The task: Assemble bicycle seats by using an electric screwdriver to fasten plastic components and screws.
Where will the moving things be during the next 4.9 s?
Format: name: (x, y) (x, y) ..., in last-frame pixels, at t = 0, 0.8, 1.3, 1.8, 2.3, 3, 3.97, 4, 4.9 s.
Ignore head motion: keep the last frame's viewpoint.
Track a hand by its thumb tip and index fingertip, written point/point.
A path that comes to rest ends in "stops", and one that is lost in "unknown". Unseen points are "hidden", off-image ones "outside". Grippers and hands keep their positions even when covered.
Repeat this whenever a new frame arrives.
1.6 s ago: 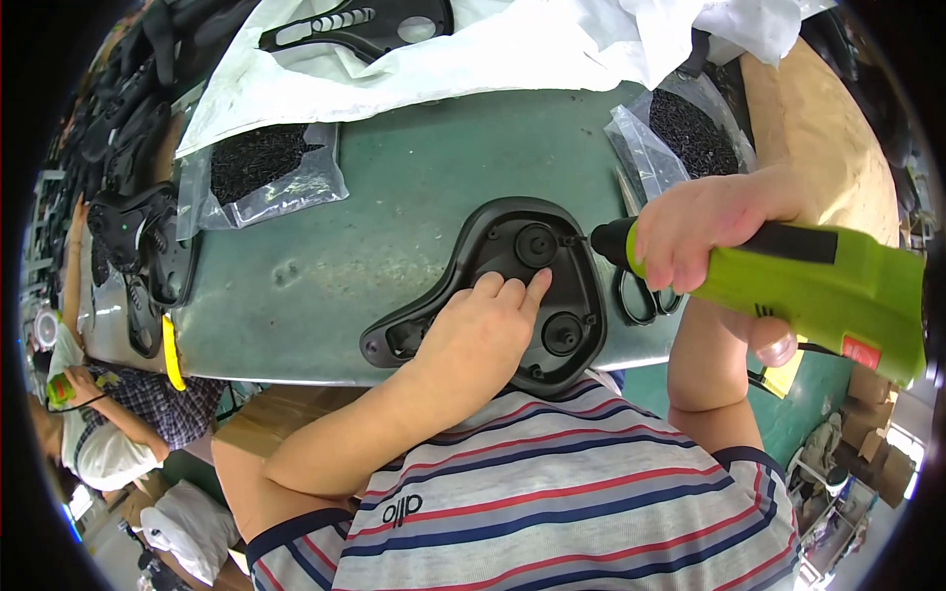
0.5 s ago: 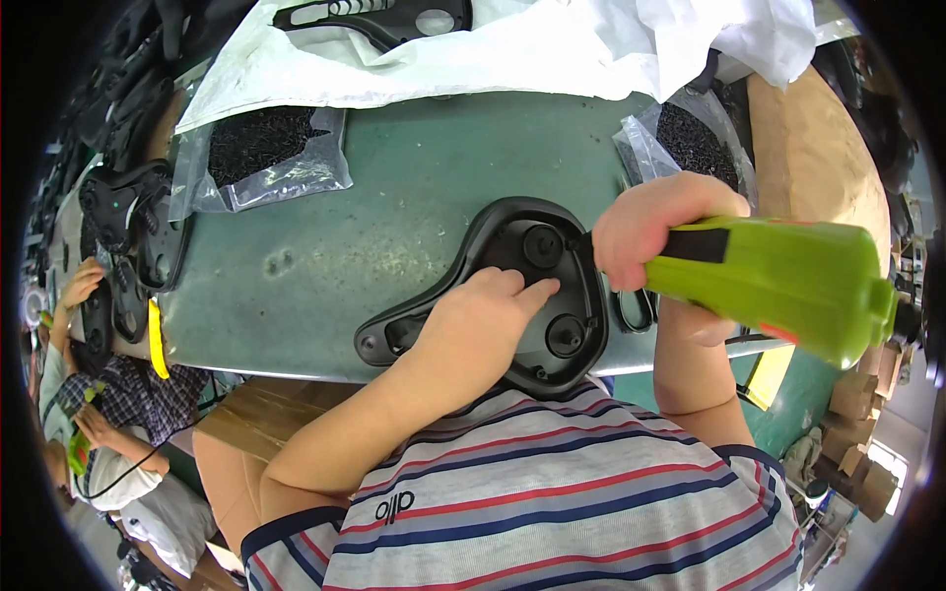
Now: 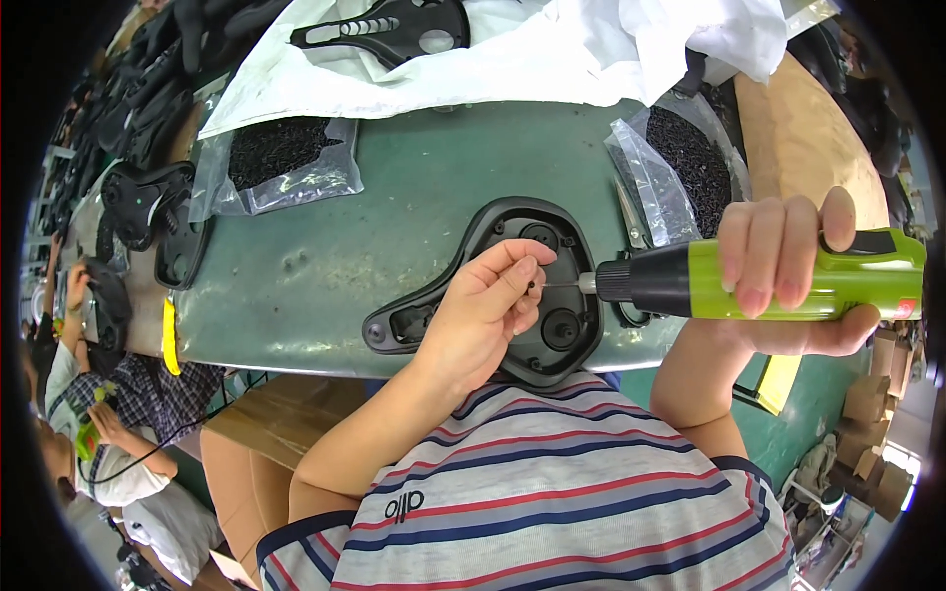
green electric screwdriver: (769, 278) (788, 328) (750, 403) (725, 397) (781, 371) (675, 424) (649, 252) (643, 249) (691, 225)
left hand: (532, 259)/(547, 259) (548, 285)/(553, 282) (545, 299)/(548, 287) (543, 300)/(548, 290) (513, 252)/(515, 286) (497, 260)/(513, 278) (493, 280)/(486, 279) (517, 312)/(511, 307) (465, 258)/(485, 293)
right hand: (866, 352)/(841, 249) (826, 421)/(816, 307) (709, 465)/(688, 380) (631, 437)/(628, 387) (804, 454)/(788, 357) (703, 524)/(724, 451) (601, 360)/(533, 231) (598, 357)/(528, 229) (877, 318)/(791, 147)

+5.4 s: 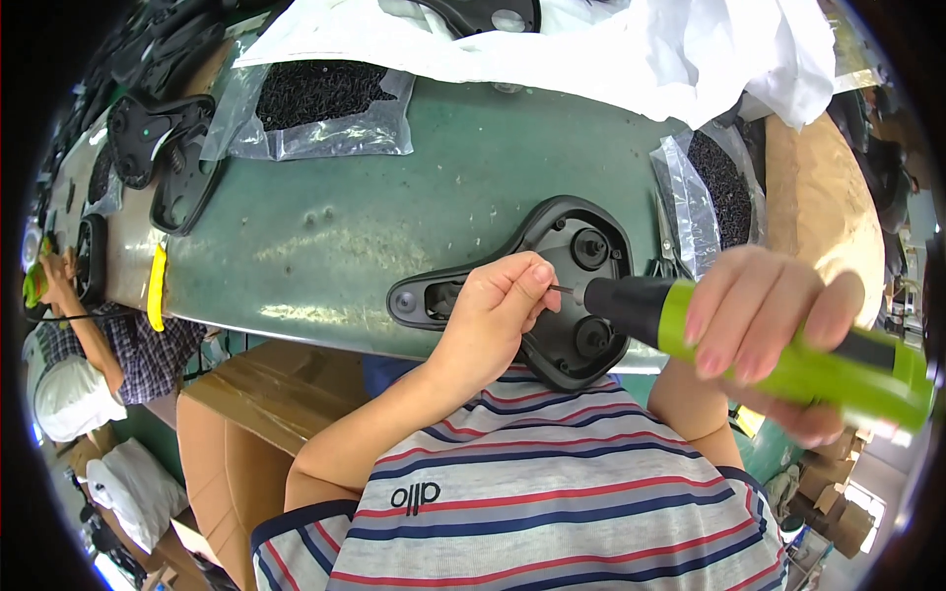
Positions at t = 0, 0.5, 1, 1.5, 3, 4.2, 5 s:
green electric screwdriver: (769, 347) (751, 434) (728, 474) (703, 486) (739, 438) (708, 286) (650, 230)
black bicycle saddle: (544, 295) (538, 290) (536, 291) (535, 284) (511, 280) hidden hidden
left hand: (547, 266)/(555, 297) (531, 247)/(530, 197) (533, 249)/(529, 200) (532, 242)/(529, 193) (465, 352)/(481, 266) (362, 90)/(360, 79) (330, 100)/(320, 98)
right hand: (819, 437)/(825, 327) (721, 512)/(713, 434) (693, 536)/(685, 480) (652, 541)/(640, 475) (720, 516)/(667, 469) (643, 306)/(658, 250) (581, 276)/(585, 204)

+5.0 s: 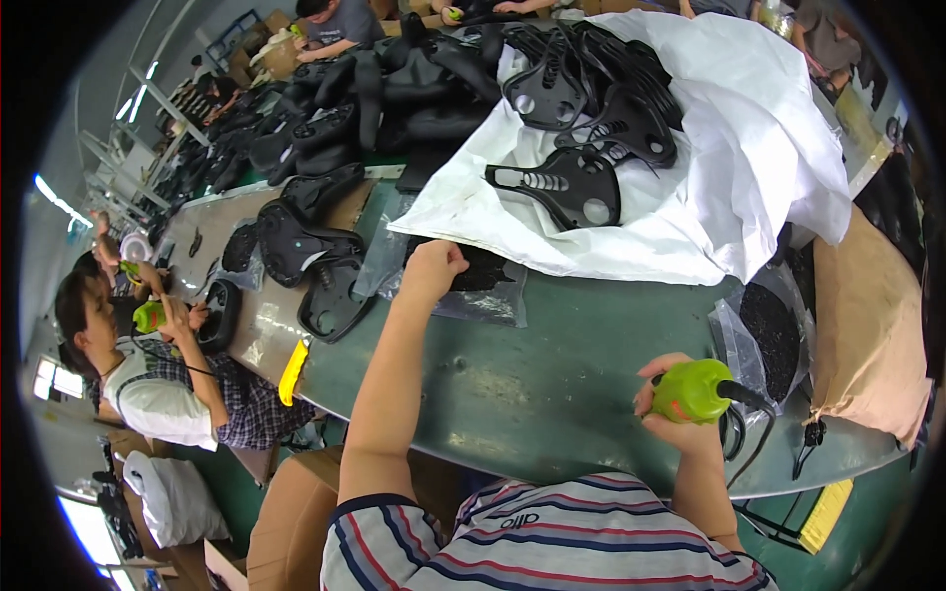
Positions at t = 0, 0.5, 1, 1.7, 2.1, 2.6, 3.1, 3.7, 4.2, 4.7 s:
green electric screwdriver: (690, 392) (708, 395) (763, 403) (750, 402) (764, 358) (773, 349) (827, 394) (847, 445) (842, 431) (847, 439)
black bicycle saddle: hidden hidden hidden hidden (451, 158) (455, 121) (497, 151) (614, 405) stops
black slotted plastic saddle cover: (566, 186) (566, 186) (566, 186) (566, 186) (566, 186) (566, 186) (566, 186) (592, 194) (569, 183) (569, 201)
small black screw: hidden hidden hidden (607, 374) (639, 341) (657, 328) (707, 344) (758, 362) (733, 362) (751, 364)
left hand: (463, 263)/(454, 259) (454, 249)/(449, 247) (561, 363)/(565, 382) (587, 354)/(595, 375) (531, 253)/(530, 236) (443, 140)/(443, 113) (483, 64)/(486, 46) (605, 205)/(618, 182) (537, 203)/(553, 162) (564, 260)/(556, 200)
right hand: (638, 426)/(646, 375) (657, 420)/(669, 371) (803, 426)/(783, 365) (789, 450)/(782, 375) (818, 367)/(800, 327) (813, 358)/(799, 326) (861, 419)/(858, 373) (874, 498)/(886, 444) (874, 483)/(882, 424) (877, 481)/(885, 428)

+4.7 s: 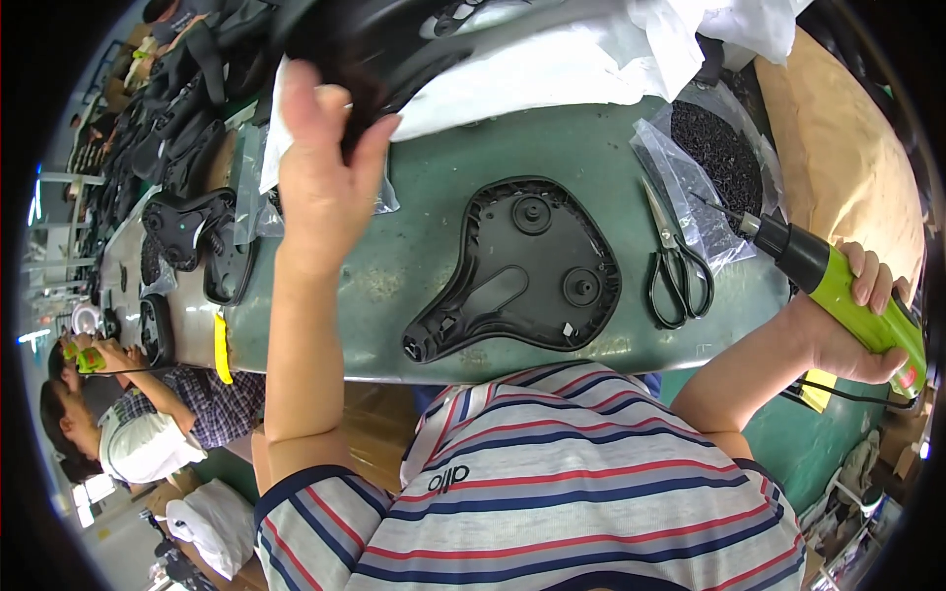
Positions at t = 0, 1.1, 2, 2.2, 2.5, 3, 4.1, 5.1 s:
green electric screwdriver: (848, 300) (844, 290) (480, 303) (447, 291) (412, 282) (413, 257) (703, 249) (712, 249)
black bicycle saddle: (522, 272) (533, 275) (568, 337) (562, 334) (563, 329) (556, 341) (506, 294) (506, 294)
black slotted plastic saddle cover: (377, 52) (534, 275) (553, 336) (546, 333) (546, 328) (543, 340) (506, 296) (506, 296)
left hand: (381, 117)/(299, 55) (477, 337)/(521, 289) (559, 344)/(585, 308) (558, 339)/(583, 304) (557, 341)/(583, 304) (557, 339)/(575, 305) (352, 189)/(345, 181) (343, 167)/(341, 162)
right hand: (895, 367)/(897, 294) (896, 362)/(895, 291) (497, 393)/(427, 264) (439, 391)/(398, 273) (425, 376)/(386, 272) (403, 366)/(391, 289) (665, 314)/(633, 209) (671, 335)/(637, 212)

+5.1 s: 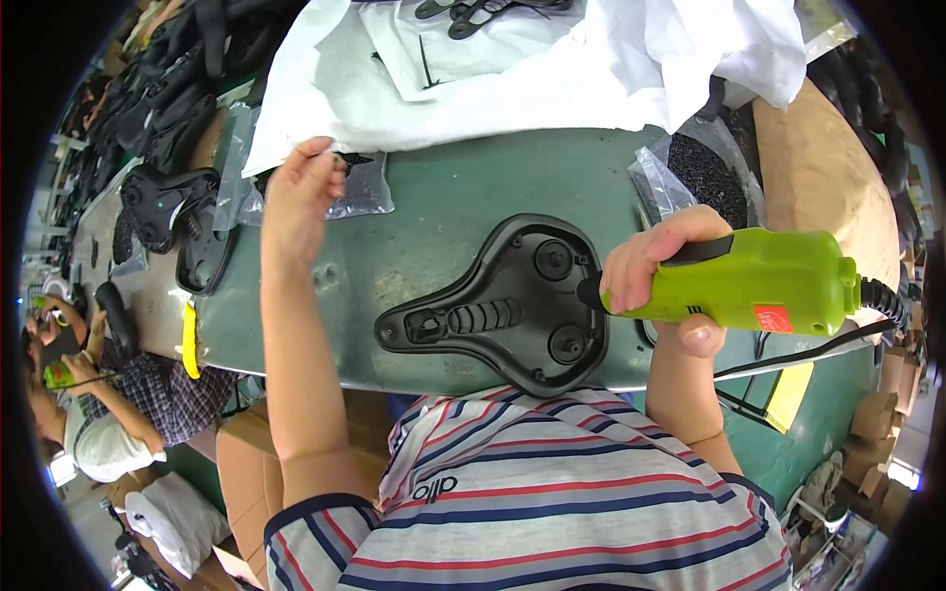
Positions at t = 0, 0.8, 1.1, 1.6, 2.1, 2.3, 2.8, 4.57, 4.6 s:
green electric screwdriver: (732, 281) (764, 273) (754, 316) (781, 281) (755, 299) (752, 270) (728, 234) (786, 300) (784, 303)
black bicycle saddle: (510, 310) (510, 310) (510, 310) (522, 307) (520, 307) (519, 306) (516, 310) (533, 305) (533, 305)
black slotted plastic saddle cover: (510, 310) (510, 310) (510, 310) (522, 310) (520, 310) (519, 309) (516, 311) (532, 308) (532, 308)
small black screw: hidden (569, 299) (561, 285) (598, 257) hidden hidden hidden hidden hidden
left hand: (341, 157)/(339, 151) (561, 288)/(545, 275) (551, 277)/(535, 267) (547, 339)/(559, 299) (547, 340)/(561, 297) (545, 339)/(560, 297) (545, 340)/(563, 297) (573, 350)/(555, 330) (575, 353)/(558, 333)
right hand: (689, 359)/(663, 240) (865, 289)/(828, 215) (832, 393)/(824, 300) (796, 345)/(769, 221) (717, 370)/(687, 249) (715, 358)/(674, 235) (700, 322)/(657, 216) (887, 328)/(854, 246) (883, 340)/(853, 255)

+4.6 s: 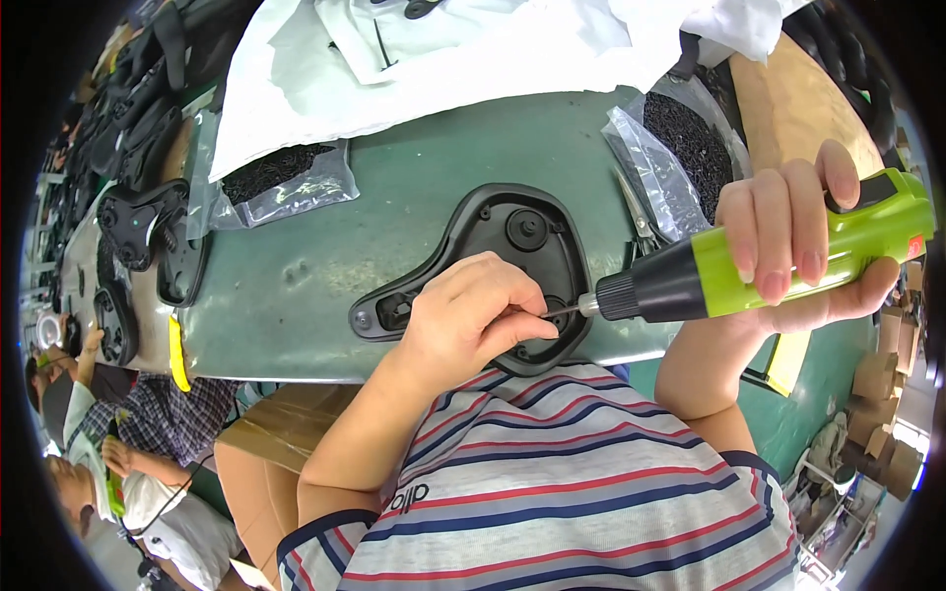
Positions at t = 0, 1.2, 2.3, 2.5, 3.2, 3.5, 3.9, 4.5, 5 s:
green electric screwdriver: (772, 254) (764, 315) (767, 287) (764, 284) (762, 347) (744, 372) (703, 377) (754, 312) (723, 348)
small black screw: (548, 315) (582, 314) (579, 312) (574, 309) (576, 307) (566, 309) hidden hidden hidden
left hand: (549, 327)/(527, 307) (548, 307)/(559, 284) (561, 320)/(566, 306) (556, 319)/(562, 302) (527, 289)/(534, 277) (528, 290)/(537, 277) (529, 289)/(538, 277) (515, 278)/(525, 269) (516, 288)/(529, 278)
right hand: (888, 291)/(845, 195) (807, 385)/(779, 277) (867, 333)/(829, 236) (861, 335)/(824, 237) (750, 438)/(738, 304) (708, 454)/(687, 336) (639, 450)/(629, 365) (841, 393)/(821, 285) (811, 449)/(804, 340)

